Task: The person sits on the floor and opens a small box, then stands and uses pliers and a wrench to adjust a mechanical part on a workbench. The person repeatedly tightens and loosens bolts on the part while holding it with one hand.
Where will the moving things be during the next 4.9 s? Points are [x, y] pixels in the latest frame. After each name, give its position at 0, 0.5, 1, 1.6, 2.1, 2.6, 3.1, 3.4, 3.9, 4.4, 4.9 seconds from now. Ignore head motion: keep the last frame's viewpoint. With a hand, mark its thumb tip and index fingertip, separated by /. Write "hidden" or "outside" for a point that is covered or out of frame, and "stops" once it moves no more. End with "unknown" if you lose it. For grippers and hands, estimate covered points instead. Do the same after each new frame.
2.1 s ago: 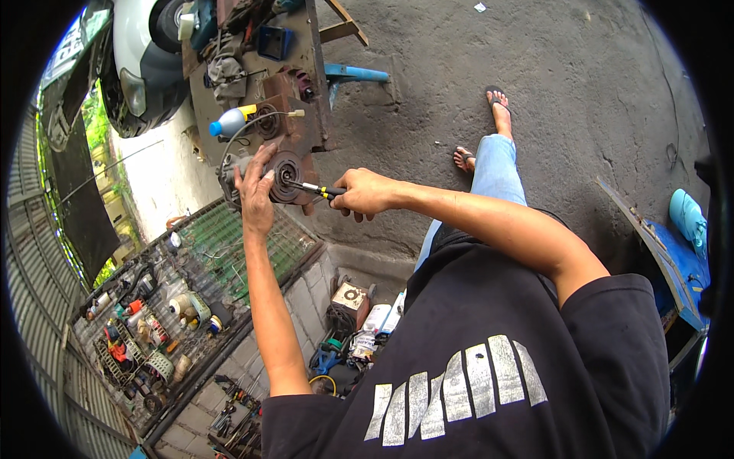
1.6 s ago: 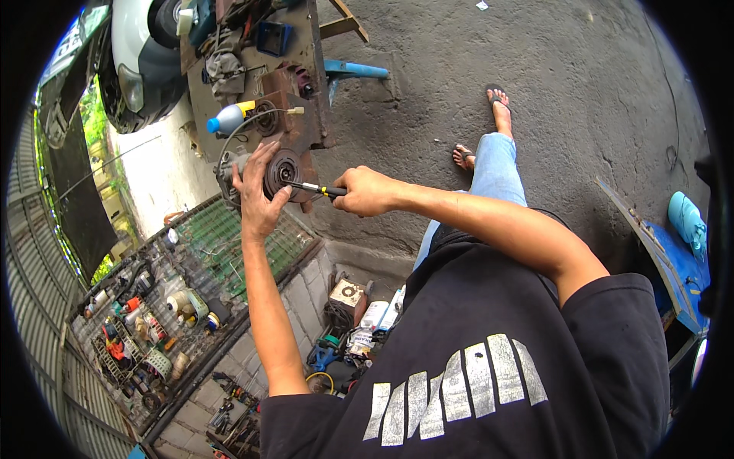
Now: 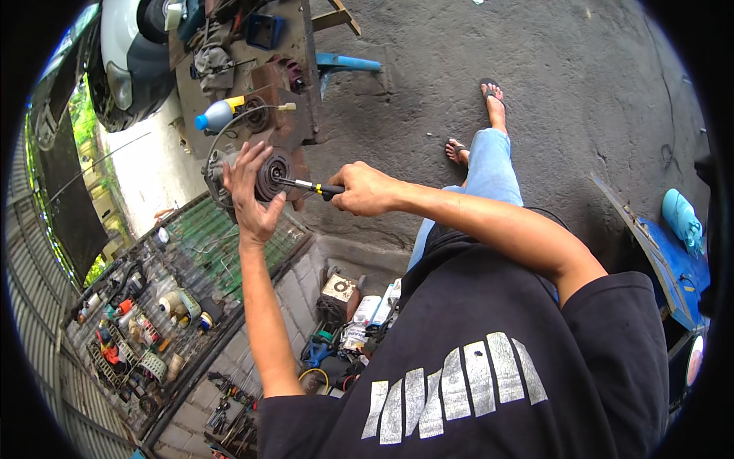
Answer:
black and yellow snap-ring pliers: [315, 187] [314, 186] [311, 184] [313, 176] [325, 178] [330, 180] [355, 167] [294, 59] outside [287, 13] [287, 13]
small metal snap ring: hidden hidden hidden hidden hidden hidden [311, 197] [252, 106] [270, 40] hidden hidden
left hand: [289, 189]/[274, 149] [280, 182]/[279, 176] [279, 184]/[277, 180] [286, 179]/[283, 172] [283, 181]/[279, 165] [287, 185]/[285, 177] [317, 203]/[300, 197] [267, 105]/[251, 104] [280, 34]/[267, 41] [247, 21]/[251, 28] [332, 192]/[341, 191]
right hand: [341, 201]/[341, 201] [338, 196]/[348, 199] [338, 192]/[343, 194] [339, 184]/[343, 185] [350, 191]/[344, 187] [362, 191]/[348, 183] [417, 165]/[397, 168] [370, 68]/[340, 87] [356, 12]/[361, 8] [313, 29]/[317, 7] [313, 34]/[303, 3]

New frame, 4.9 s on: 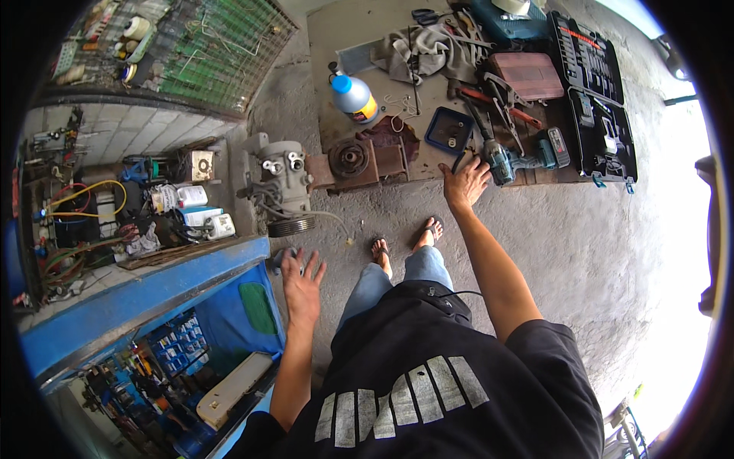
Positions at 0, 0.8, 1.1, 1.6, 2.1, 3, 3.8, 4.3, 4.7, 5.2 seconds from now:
dark metal jaw puller: [501, 103] [501, 103] [501, 103] [503, 96] [533, 71] [312, 269] [311, 261] [301, 256] [309, 256] [306, 260]
left hand: [293, 261]/[295, 249] [302, 204]/[298, 204] [297, 211]/[294, 205] [307, 217]/[277, 220] [309, 217]/[289, 214] [316, 269]/[328, 256] [298, 252]/[310, 255] [293, 240]/[301, 249] [303, 242]/[312, 249] [299, 244]/[303, 235]
right hand: [443, 168]/[479, 159] [442, 196]/[474, 186] [480, 199]/[502, 192] [498, 115]/[514, 114] [538, 74]/[548, 81] [329, 260]/[338, 275] [336, 241]/[345, 253] [321, 208]/[339, 227] [325, 212]/[340, 230] [326, 213]/[339, 231]

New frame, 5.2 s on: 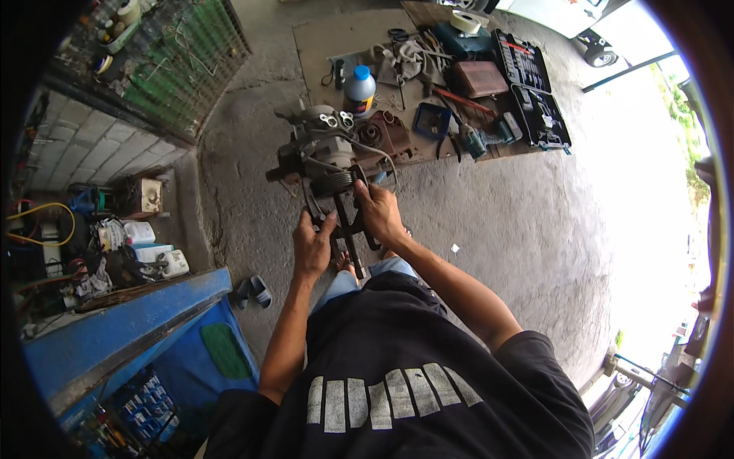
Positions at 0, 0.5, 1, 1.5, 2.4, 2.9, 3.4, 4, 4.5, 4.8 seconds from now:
dark metal jaw puller: [345, 226] [345, 227] [350, 228] [356, 225] [347, 215] [338, 218] [336, 215] stops
left hand: [334, 213]/[328, 210] [307, 216]/[321, 216] [342, 229]/[352, 228] [344, 214]/[354, 215] [335, 207]/[339, 191] [330, 205]/[333, 196] [328, 201]/[329, 187] [328, 205]/[326, 185] [316, 204]/[324, 187] [303, 205]/[321, 191]
right hand: [358, 180]/[361, 203] [357, 177]/[360, 203] [366, 232]/[365, 229] [363, 260]/[357, 260] [351, 267]/[358, 271] [346, 265]/[352, 271] [345, 265]/[348, 269] [346, 261]/[349, 268] [341, 240]/[332, 261] [341, 235]/[335, 265]

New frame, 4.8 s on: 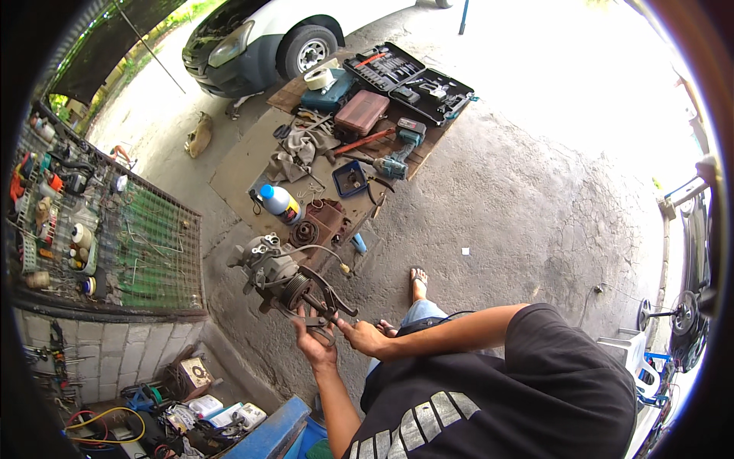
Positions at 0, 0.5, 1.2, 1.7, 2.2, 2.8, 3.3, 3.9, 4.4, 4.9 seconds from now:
dark metal jaw puller: [322, 310] [326, 310] [331, 308] [329, 310] [328, 308] [328, 309] [327, 307] [330, 313] [333, 349] [351, 376]
left hand: [293, 317]/[303, 298] [315, 311]/[309, 293] [320, 312]/[311, 294] [321, 312]/[309, 292] [317, 310]/[303, 293] [321, 313]/[304, 293] [318, 312]/[305, 295] [312, 314]/[303, 303] [281, 343]/[283, 349] [287, 371]/[294, 377]
right hand: [338, 319]/[352, 344] [340, 317]/[349, 337] [339, 309]/[351, 329] [341, 310]/[351, 329] [341, 310]/[352, 331] [340, 312]/[353, 332] [339, 312]/[355, 330] [374, 281]/[384, 288] [333, 142]/[335, 140] [323, 126]/[325, 125]

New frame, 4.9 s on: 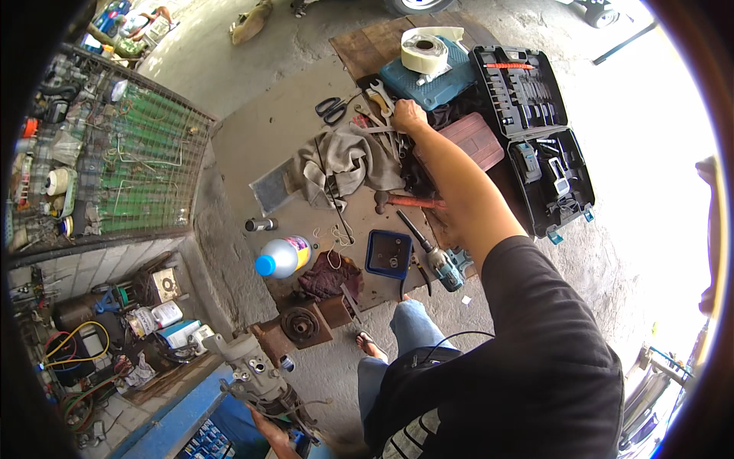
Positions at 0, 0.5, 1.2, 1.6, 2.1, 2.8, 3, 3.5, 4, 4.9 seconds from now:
dark metal jaw puller: [300, 422] [295, 409] [301, 399] [302, 395] [303, 392] [299, 395] [300, 396] [304, 393] [301, 393] [298, 390]
silver combination wrench: [387, 106] [436, 60] [368, 421] [361, 416] [370, 402] [383, 385] [370, 411] [370, 421] [359, 415] [350, 392]
left hand: [249, 406]/[252, 396] [252, 398]/[253, 386] [264, 394]/[286, 370] [269, 391]/[289, 369] [290, 395]/[290, 369] [286, 394]/[294, 371] [285, 395]/[301, 381] [295, 392]/[309, 388] [289, 392]/[309, 388] [290, 394]/[305, 380]
right hand: [395, 116]/[399, 112] [418, 75]/[419, 72] [361, 426]/[353, 418] [351, 422]/[350, 416] [362, 400]/[373, 395] [373, 389]/[376, 383] [358, 417]/[361, 411] [339, 425]/[360, 414] [332, 416]/[352, 416] [337, 392]/[350, 391]

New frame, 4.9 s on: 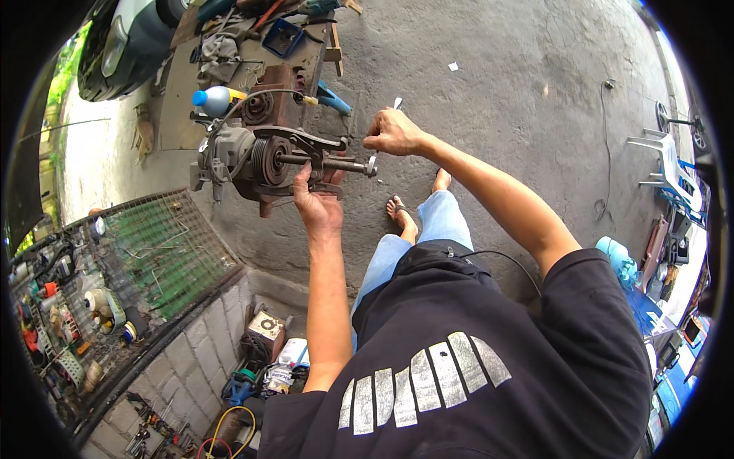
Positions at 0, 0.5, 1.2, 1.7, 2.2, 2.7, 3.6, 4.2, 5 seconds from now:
silver combination wrench: [384, 135] [382, 200] [391, 87] [385, 90] [445, 79] [438, 82] [292, 40] [311, 30] [298, 17]
left hand: [305, 167]/[313, 149] [305, 165]/[318, 148] [301, 162]/[320, 147] [305, 162]/[322, 148] [309, 155]/[323, 140] [317, 159]/[327, 145] [317, 185]/[310, 159] [315, 179]/[313, 161] [447, 285]/[453, 281]
right hand: [369, 143]/[388, 139] [373, 175]/[369, 189] [363, 143]/[387, 132] [372, 136]/[388, 129] [414, 37]/[423, 91] [410, 87]/[422, 92] [277, 39]/[277, 43] [303, 31]/[303, 32] [435, 96]/[443, 98]

